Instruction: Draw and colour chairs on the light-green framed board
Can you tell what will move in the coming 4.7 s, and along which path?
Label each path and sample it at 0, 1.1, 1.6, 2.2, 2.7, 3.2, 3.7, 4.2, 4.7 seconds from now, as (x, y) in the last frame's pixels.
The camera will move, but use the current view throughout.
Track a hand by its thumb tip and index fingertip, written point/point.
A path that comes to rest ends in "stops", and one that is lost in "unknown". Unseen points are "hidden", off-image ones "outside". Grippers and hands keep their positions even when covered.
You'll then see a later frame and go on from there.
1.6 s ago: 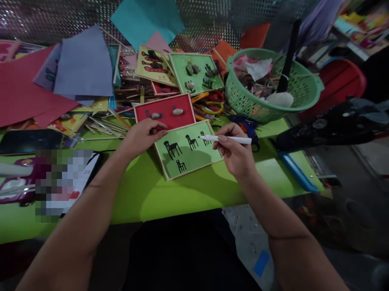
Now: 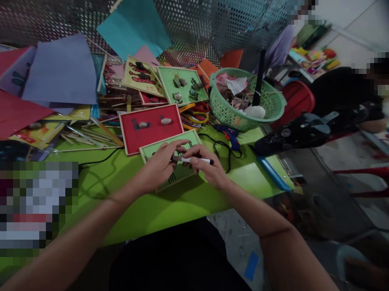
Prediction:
white marker: (194, 161) (143, 120) (124, 111) (122, 112) stops
pale pink highlighter: hidden hidden hidden (198, 124) (190, 144) (195, 145) (183, 128) (137, 105) (133, 104)
left hand: (173, 162)/(187, 143) (138, 128)/(141, 115) (124, 126)/(126, 116) (131, 125)/(133, 114) (173, 146)/(178, 133) (173, 149)/(172, 151) (163, 140)/(164, 142) (127, 121)/(128, 120) (126, 119)/(125, 122)
right hand: (189, 158)/(186, 158) (196, 139)/(195, 134) (188, 119)/(185, 118) (204, 127)/(205, 126) (199, 150)/(202, 146) (192, 144)/(188, 143) (200, 116)/(190, 122) (189, 128)/(187, 125) (198, 128)/(193, 127)

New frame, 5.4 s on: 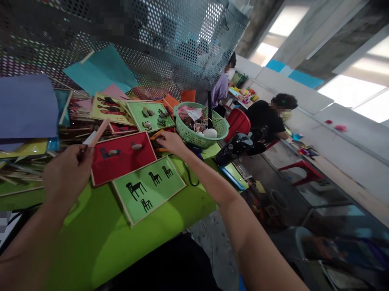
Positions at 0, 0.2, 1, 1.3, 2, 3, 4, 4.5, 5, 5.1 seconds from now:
pale pink highlighter: (98, 135) (94, 134) (91, 144) (93, 150) stops
purple pen: hidden hidden hidden (157, 159) (151, 165) (204, 144) (168, 193) stops
left hand: (91, 147)/(89, 152) (88, 147)/(86, 153) (99, 146)/(91, 139) (145, 165)/(148, 163) (144, 169)/(141, 169) (141, 160)/(132, 172) (137, 180)/(130, 167) stops
right hand: (159, 138)/(157, 137) (184, 120)/(181, 119) unknown

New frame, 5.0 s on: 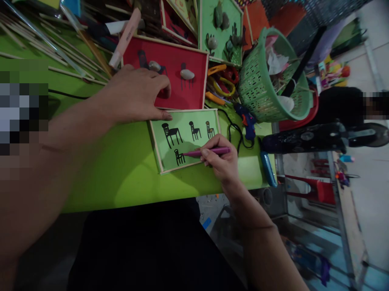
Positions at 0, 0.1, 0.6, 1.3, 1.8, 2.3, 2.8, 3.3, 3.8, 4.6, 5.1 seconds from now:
left hand: (168, 120)/(164, 99) (167, 119)/(163, 97) (169, 116)/(164, 97) (170, 116)/(165, 97) (174, 117)/(169, 98) (171, 117)/(168, 97) (172, 117)/(167, 98) (171, 117)/(168, 97) (174, 118)/(169, 98) (177, 115)/(169, 96) (170, 116)/(166, 97)
right hand: (199, 149)/(205, 153) (198, 150)/(204, 153) (198, 151)/(203, 152) (198, 151)/(202, 152) (197, 151)/(202, 153) (198, 150)/(204, 152) (199, 150)/(204, 153) (199, 150)/(204, 152) (200, 150)/(204, 152) (194, 150)/(199, 150) (192, 151)/(197, 151)

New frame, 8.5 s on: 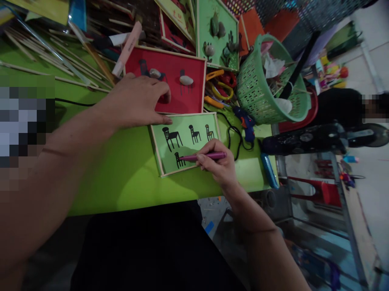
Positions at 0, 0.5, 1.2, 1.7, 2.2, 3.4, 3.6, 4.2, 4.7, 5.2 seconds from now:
purple pen: (204, 157) (203, 157) (204, 157) (204, 158) (205, 157) (216, 144) (223, 143) (257, 136) (258, 141) (259, 141)
light-green framed board with chair drawings: (185, 144) (185, 144) (185, 144) (185, 144) (185, 144) (185, 144) (185, 144) (194, 128) (193, 119) (193, 121)
left hand: (171, 120)/(166, 101) (169, 120)/(167, 101) (170, 120)/(166, 101) (171, 119)/(167, 101) (171, 121)/(167, 103) (171, 114)/(164, 109) (171, 112)/(164, 112) (173, 92)/(165, 92) (177, 72)/(165, 80) (181, 76)/(168, 80)
right hand: (195, 155)/(199, 157) (194, 155)/(199, 157) (195, 155)/(200, 157) (196, 156)/(200, 157) (197, 154)/(202, 156) (216, 136)/(218, 143) (227, 134)/(223, 140) (276, 139)/(262, 136) (279, 146)/(266, 144) (278, 147)/(265, 143)

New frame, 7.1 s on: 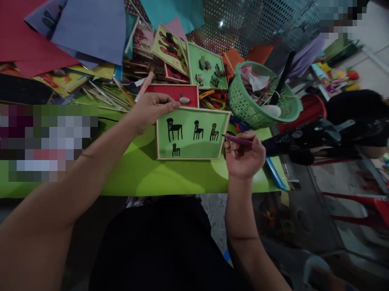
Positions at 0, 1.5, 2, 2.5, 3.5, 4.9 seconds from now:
purple pen: (239, 141) (241, 141) (230, 134) (214, 136) (210, 138) (210, 138)
clear pen cap: hidden (174, 108) (172, 112) (169, 118) (169, 122) (170, 121)
right hand: (258, 135)/(244, 141) (260, 134)/(245, 140) (234, 126)/(230, 133) (207, 132)/(212, 137) (203, 136)/(207, 139) (203, 136)/(207, 139)

